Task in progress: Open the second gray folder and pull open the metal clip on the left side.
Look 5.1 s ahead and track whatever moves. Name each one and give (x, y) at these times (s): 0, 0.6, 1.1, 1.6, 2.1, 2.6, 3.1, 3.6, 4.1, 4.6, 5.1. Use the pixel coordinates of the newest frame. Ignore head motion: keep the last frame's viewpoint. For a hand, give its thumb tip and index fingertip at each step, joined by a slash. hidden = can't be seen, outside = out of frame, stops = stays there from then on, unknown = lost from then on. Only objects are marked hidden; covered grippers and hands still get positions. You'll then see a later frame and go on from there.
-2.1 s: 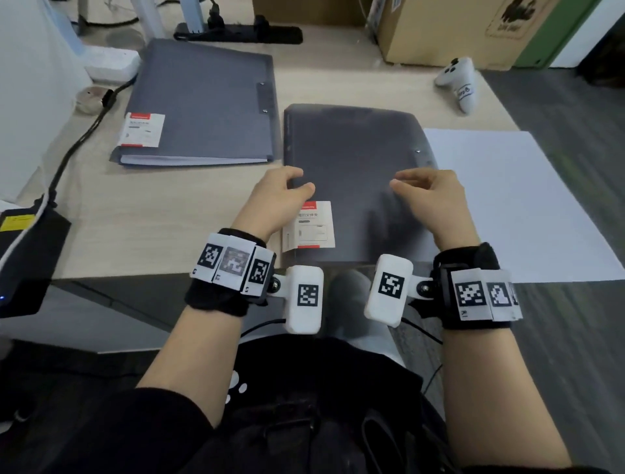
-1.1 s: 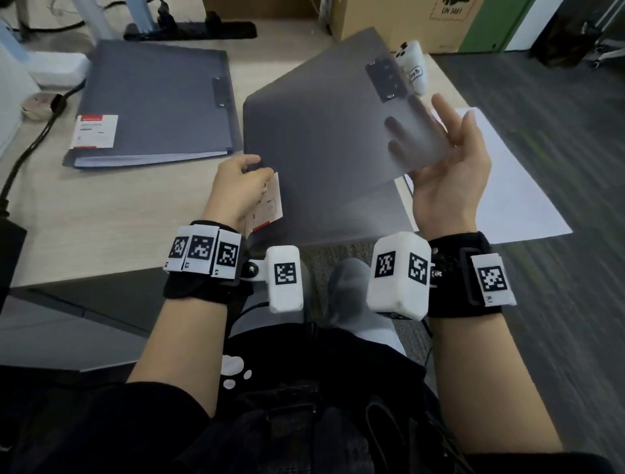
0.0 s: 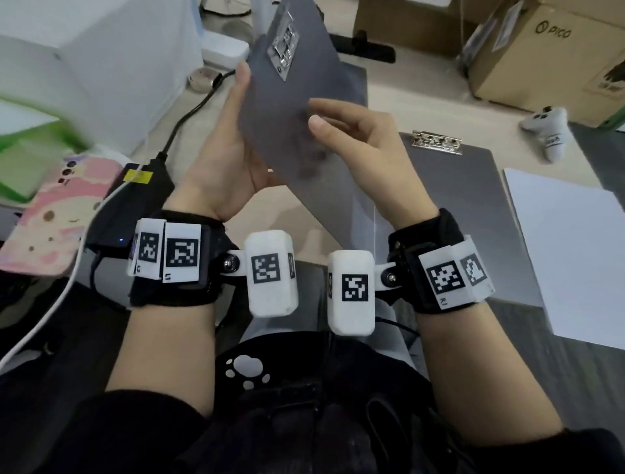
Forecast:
gray folder with metal clips: (366, 186) (361, 190) (374, 188) (378, 192) (380, 191) (383, 187) (382, 173) (382, 173) (375, 196) (374, 193) (379, 190)
left hand: (240, 76)/(309, 99) (203, 183)/(222, 174) (219, 156)/(230, 157) (220, 164)/(224, 162) (227, 119)/(231, 136) (225, 128)/(247, 103) (278, 107)/(281, 91) (399, 119)/(401, 121) (420, 129)/(422, 134) (413, 130)/(413, 132) (429, 121)/(426, 118)
right hand: (309, 119)/(305, 104) (274, 152)/(279, 139) (298, 177)/(337, 145) (292, 185)/(332, 146) (292, 185)/(332, 147) (292, 185)/(332, 147) (306, 182)/(332, 148) (414, 146)/(413, 141) (428, 164)/(470, 152) stops

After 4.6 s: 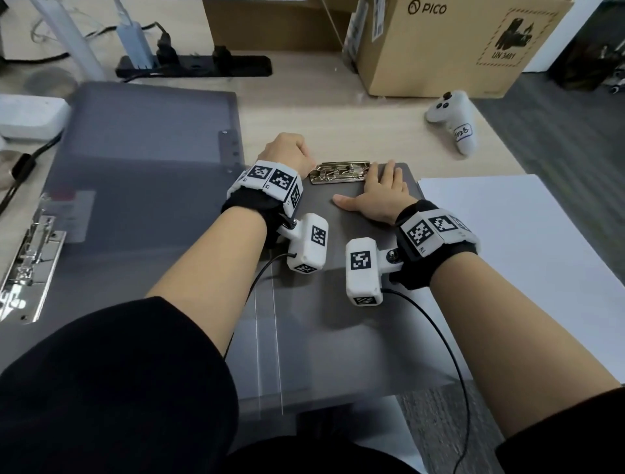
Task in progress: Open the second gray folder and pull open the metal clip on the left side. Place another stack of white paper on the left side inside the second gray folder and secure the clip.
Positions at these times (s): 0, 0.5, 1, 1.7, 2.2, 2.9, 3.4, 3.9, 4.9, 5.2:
gray folder with metal clips: (269, 269) (268, 270) (272, 272) (266, 289) stops
stack of white paper: (532, 256) (532, 256) (532, 256) (532, 256) (532, 256) (532, 256) (529, 263) (516, 254) (515, 259) (522, 246)
left hand: (305, 160)/(304, 166) (318, 148)/(312, 149) (361, 141)/(372, 145) (381, 165)/(385, 155) (473, 211)/(486, 201) (507, 273)/(515, 272) (522, 267)/(518, 266) (525, 258)/(524, 255) (522, 266)/(533, 269) (514, 263)/(539, 270)
right hand: (331, 198)/(377, 164) (332, 198)/(377, 163) (340, 200)/(378, 162) (373, 199)/(380, 200) (488, 236)/(478, 226) (568, 292)/(611, 292) (594, 275)/(589, 271) (538, 288)/(560, 261) (560, 292)/(592, 264) (562, 310)/(580, 280)

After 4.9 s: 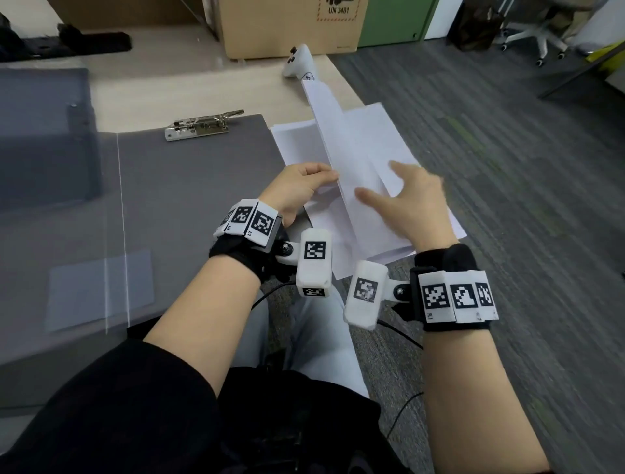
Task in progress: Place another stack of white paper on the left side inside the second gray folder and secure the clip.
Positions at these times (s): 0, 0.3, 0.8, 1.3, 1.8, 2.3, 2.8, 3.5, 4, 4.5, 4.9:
stack of white paper: (342, 176) (343, 164) (314, 102) (236, 86) (211, 97) (218, 190) (223, 210) (216, 201) (216, 204) (223, 206) (217, 208)
left hand: (338, 177)/(341, 176) (331, 176)/(342, 175) (259, 126)/(261, 123) (118, 130)/(111, 104) (75, 120)/(98, 108) (122, 203)/(124, 151) (134, 217)/(149, 181) (126, 206)/(155, 196) (119, 192)/(109, 174) (165, 148)/(166, 135) (175, 161)/(171, 151)
right hand: (358, 188)/(389, 165) (368, 204)/(381, 179) (371, 144)/(393, 145) (291, 143)/(290, 151) (268, 127)/(266, 132) (292, 161)/(291, 137) (288, 186)/(285, 167) (284, 185)/(269, 182) (279, 174)/(288, 165) (225, 143)/(235, 136) (208, 152)/(237, 124)

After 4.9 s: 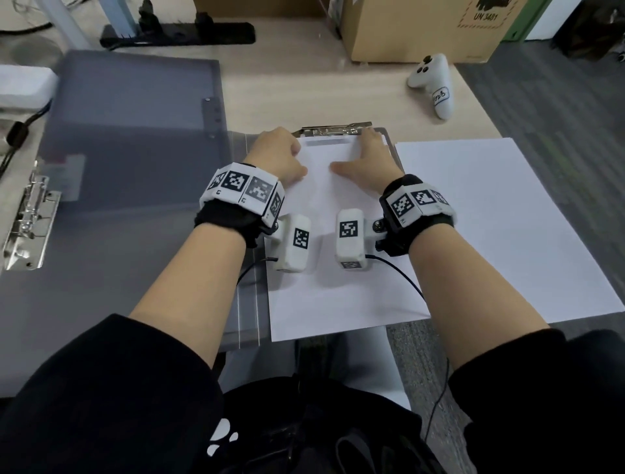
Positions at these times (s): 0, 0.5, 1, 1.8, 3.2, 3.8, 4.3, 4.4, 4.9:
stack of white paper: (332, 225) (344, 228) stops
stack of white paper: (508, 223) (508, 223) (508, 223) (508, 223) (508, 223) (507, 220) (548, 183) (566, 160) (561, 99)
left hand: (300, 170)/(300, 161) (308, 118)/(303, 134) (304, 99)/(307, 100) (283, 133)/(288, 134) (428, 223)/(416, 239) (419, 227)/(419, 228) (429, 222)/(437, 233) (442, 200)/(454, 202) (405, 106)/(430, 81)
right hand: (331, 164)/(361, 137) (317, 174)/(334, 120) (317, 175)/(331, 123) (314, 174)/(331, 124) (520, 211)/(517, 199) (556, 244)/(604, 227) outside outside (611, 158)/outside

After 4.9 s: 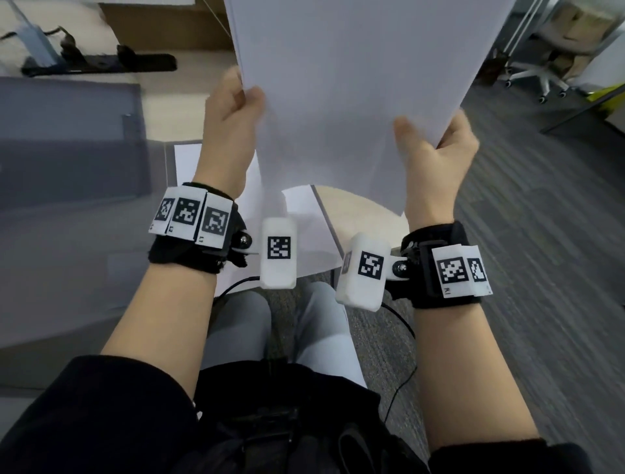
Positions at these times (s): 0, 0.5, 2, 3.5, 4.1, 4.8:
gray folder with metal clips: (146, 210) (146, 210) (146, 210) (216, 182) (213, 184) (222, 196)
stack of white paper: (352, 83) (340, 63) (211, 120) (139, 203) (130, 211) (138, 216)
left hand: (259, 96)/(272, 77) (251, 67)/(269, 54) (133, 152)/(130, 139) (30, 255)/(34, 217) (42, 270)/(32, 223) (20, 230)/(19, 221)
right hand: (397, 122)/(413, 118) (381, 104)/(411, 101) (256, 151)/(262, 152) (182, 210)/(200, 206) (177, 212)/(189, 208) (166, 221)/(215, 180)

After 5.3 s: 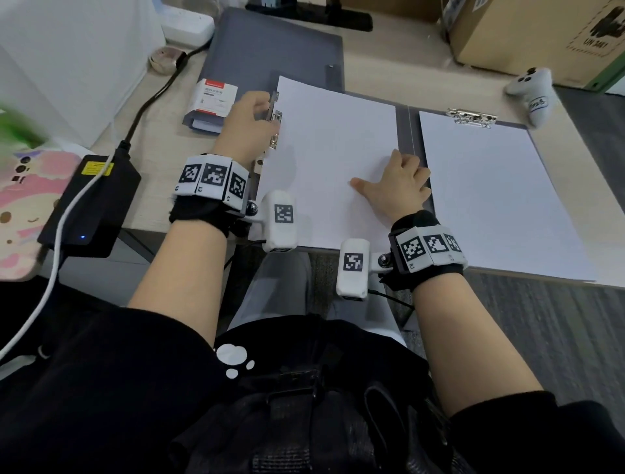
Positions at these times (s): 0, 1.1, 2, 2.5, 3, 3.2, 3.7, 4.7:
gray folder with metal clips: (415, 176) (418, 179) (416, 180) (423, 175) (471, 141) (547, 139) (554, 185) (479, 169)
stack of white paper: (332, 166) (330, 165) (330, 165) (343, 142) hidden hidden hidden hidden
left hand: (276, 128)/(273, 106) (270, 138)/(266, 150) (268, 168)/(264, 151) (286, 126)/(285, 107) (449, 128)/(452, 82) (491, 157)/(497, 115) (488, 209)/(469, 180) (399, 182)/(406, 165)
right hand: (352, 177)/(394, 154) (358, 176)/(388, 151) (353, 181)/(392, 150) (344, 217)/(365, 157) (454, 184)/(437, 138) (569, 168)/(507, 147) (603, 217)/(620, 210) (588, 229)/(587, 241)

